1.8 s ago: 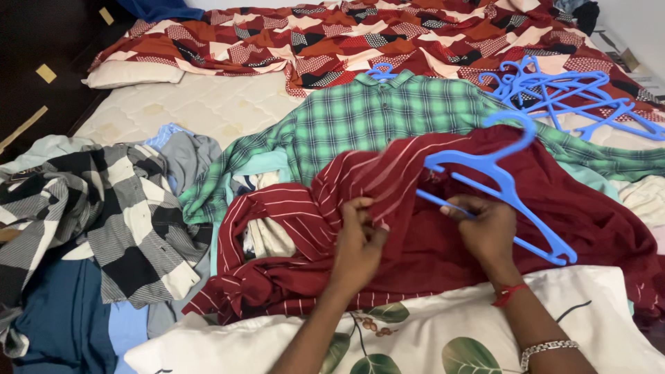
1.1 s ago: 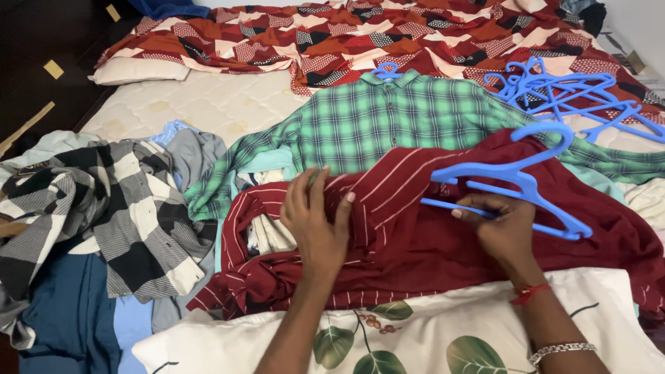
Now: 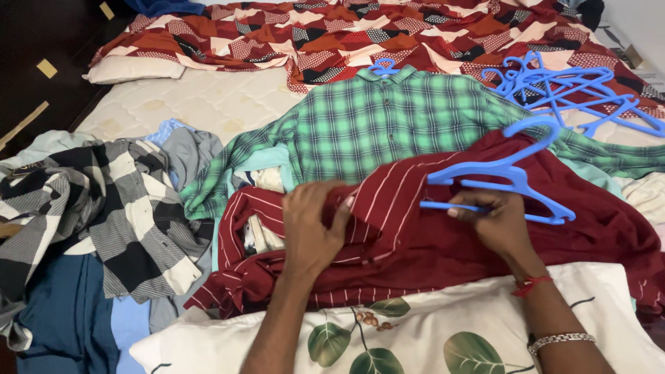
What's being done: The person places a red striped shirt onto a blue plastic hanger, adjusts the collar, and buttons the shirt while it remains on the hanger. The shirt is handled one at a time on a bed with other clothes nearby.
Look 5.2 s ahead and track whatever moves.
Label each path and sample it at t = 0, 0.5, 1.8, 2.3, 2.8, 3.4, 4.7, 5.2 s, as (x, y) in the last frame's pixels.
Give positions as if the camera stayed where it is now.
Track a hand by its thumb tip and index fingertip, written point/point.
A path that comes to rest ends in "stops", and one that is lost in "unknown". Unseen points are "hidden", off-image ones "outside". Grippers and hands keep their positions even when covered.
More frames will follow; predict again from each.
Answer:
blue plastic hanger: (499, 171) (442, 171) (416, 175) (402, 166) (402, 158) (418, 172) (416, 159) (429, 168)
left hand: (346, 203)/(340, 186) (331, 222)/(348, 197) (317, 219)/(321, 196) (313, 215)/(313, 194) (311, 212)/(312, 190) (316, 216)/(322, 193) (312, 211)/(313, 190) (324, 214)/(325, 193)
right hand: (451, 214)/(454, 205) (429, 222)/(429, 211) (544, 182)/(572, 167) (542, 193)/(570, 187) (555, 193)/(561, 154) (585, 151)/(587, 165) (508, 191)/(523, 195) (556, 149)/(567, 148)

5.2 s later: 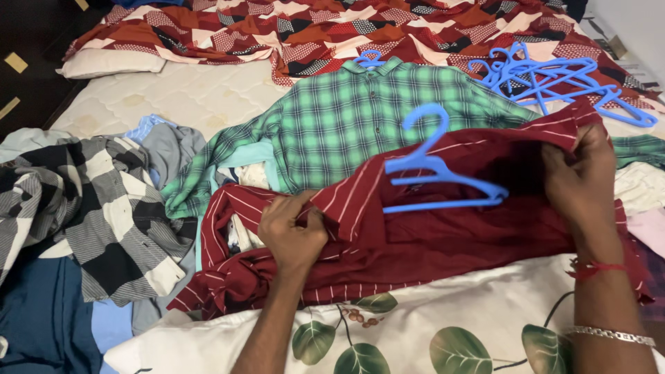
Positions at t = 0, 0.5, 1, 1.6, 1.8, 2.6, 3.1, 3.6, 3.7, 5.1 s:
red striped shirt: (410, 223) (409, 219) (405, 220) (411, 223) (412, 222) (407, 226) (406, 228) (411, 237) (421, 237) (410, 230)
blue plastic hanger: (418, 164) (398, 129) (406, 135) (431, 149) (438, 147) (424, 158) (406, 159) (397, 164) (393, 171) (381, 196)
left hand: (310, 212)/(311, 191) (311, 201)/(304, 183) (312, 203)/(310, 181) (305, 190)/(301, 168) (280, 192)/(270, 172) (313, 189)/(314, 182) (382, 205)/(351, 174) (372, 229)/(395, 203) (390, 243)/(408, 218) (394, 238)/(380, 234)
right hand: (545, 144)/(556, 143) (471, 183)/(506, 184) (442, 259)/(441, 238) (500, 177)/(501, 168) (505, 175)/(504, 166) (494, 180)/(500, 166) (480, 184)/(485, 167) (473, 190)/(481, 175) (468, 196)/(473, 180) (431, 218)/(439, 227)

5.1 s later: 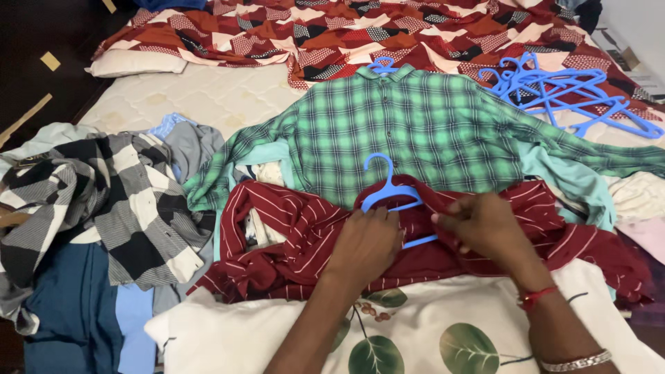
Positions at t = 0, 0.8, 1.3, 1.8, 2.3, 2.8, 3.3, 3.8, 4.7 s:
red striped shirt: (416, 229) (419, 221) (412, 220) (420, 218) (422, 214) (419, 212) (419, 210) (414, 209) (413, 206)
left hand: (401, 235)/(388, 231) (401, 234)/(397, 234) (400, 227)/(397, 228) (406, 225)/(403, 228) (409, 224)/(402, 221) (403, 213)/(399, 235) (413, 220)/(415, 225) (410, 217)/(415, 229) (409, 222)/(414, 224)
right hand: (435, 218)/(444, 227) (420, 238)/(419, 238) (424, 232)/(417, 234) (424, 234)/(419, 231) (420, 233)/(416, 225) (414, 226)/(415, 224) (418, 224)/(422, 212) (416, 238)/(412, 222) (424, 227)/(421, 214)

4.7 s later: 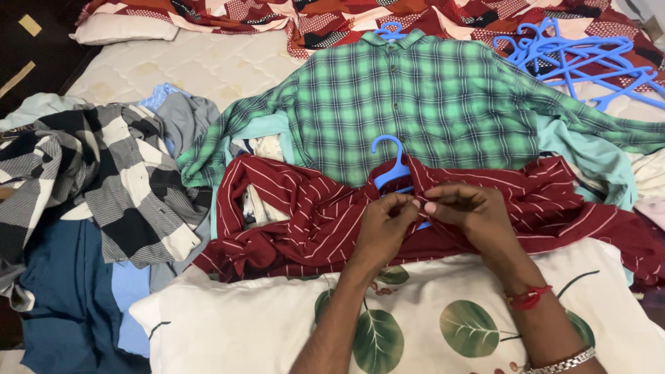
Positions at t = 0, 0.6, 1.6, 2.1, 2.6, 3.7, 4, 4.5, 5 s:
red striped shirt: (421, 187) (426, 207) (424, 191) (425, 194) (424, 194) (425, 194) (424, 191) (422, 191) (425, 181)
blue plastic hanger: (397, 172) (417, 173) (442, 112) stops
left hand: (416, 204)/(421, 206) (440, 263)/(433, 249) (395, 205)/(385, 191) (369, 226)/(367, 207) (369, 222)/(353, 209) (349, 213)/(338, 210) (338, 166)/(335, 174) (382, 251)/(373, 243) (420, 211)/(415, 195)
right hand: (432, 209)/(429, 195) (464, 194)/(469, 167) (498, 159)/(527, 108) (507, 204)/(514, 198) (548, 251)/(551, 229) (588, 197)/(593, 197) (586, 168)/(605, 172) (472, 275)/(494, 269) (430, 209)/(440, 181)

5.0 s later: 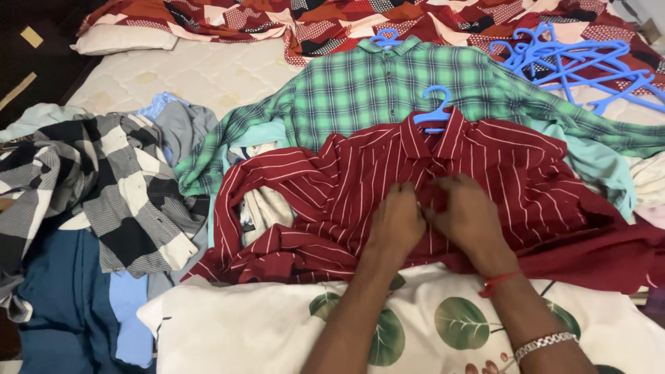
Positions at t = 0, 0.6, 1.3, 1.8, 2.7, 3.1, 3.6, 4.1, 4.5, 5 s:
left hand: (416, 212)/(411, 196) (412, 206)/(405, 203) (414, 204)/(405, 173) (412, 189)/(408, 181) (419, 195)/(415, 194) (419, 193)/(417, 194) (415, 189)/(410, 187) (419, 187)/(418, 186) (422, 186)/(424, 192) (419, 193)/(422, 202)
right hand: (426, 210)/(436, 182) (441, 192)/(457, 188) (459, 180)/(458, 175) (443, 190)/(447, 191) (433, 193)/(429, 198) (430, 197)/(427, 197) (433, 189)/(427, 193) (434, 189)/(428, 190) (431, 191)/(432, 193) (426, 204)/(432, 192)

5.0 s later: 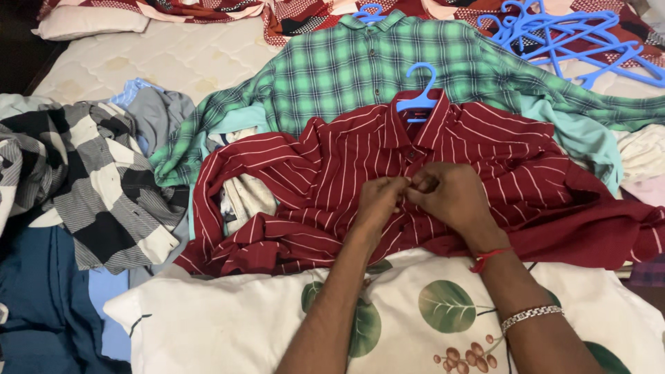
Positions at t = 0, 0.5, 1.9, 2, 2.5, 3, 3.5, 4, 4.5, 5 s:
red striped shirt: (409, 171) (409, 171) (411, 173) (411, 171) (415, 174) (412, 181) (413, 178) (415, 179) (421, 179) (413, 182)
left hand: (404, 181)/(409, 191) (401, 181)/(409, 185) (412, 184)/(412, 180) (419, 189)/(418, 181) (416, 184)/(407, 182) (397, 201)/(393, 190) (402, 228)/(407, 205) (392, 207)/(396, 198) (415, 199)/(412, 179) (416, 216)/(395, 222)
right hand: (411, 193)/(417, 181) (415, 183)/(413, 181) (424, 169)/(421, 173) (420, 175)/(421, 181) (433, 155)/(426, 162) (425, 204)/(434, 169) (426, 195)/(429, 187) (473, 150)/(474, 145) (463, 200)/(471, 199) (448, 215)/(457, 220)

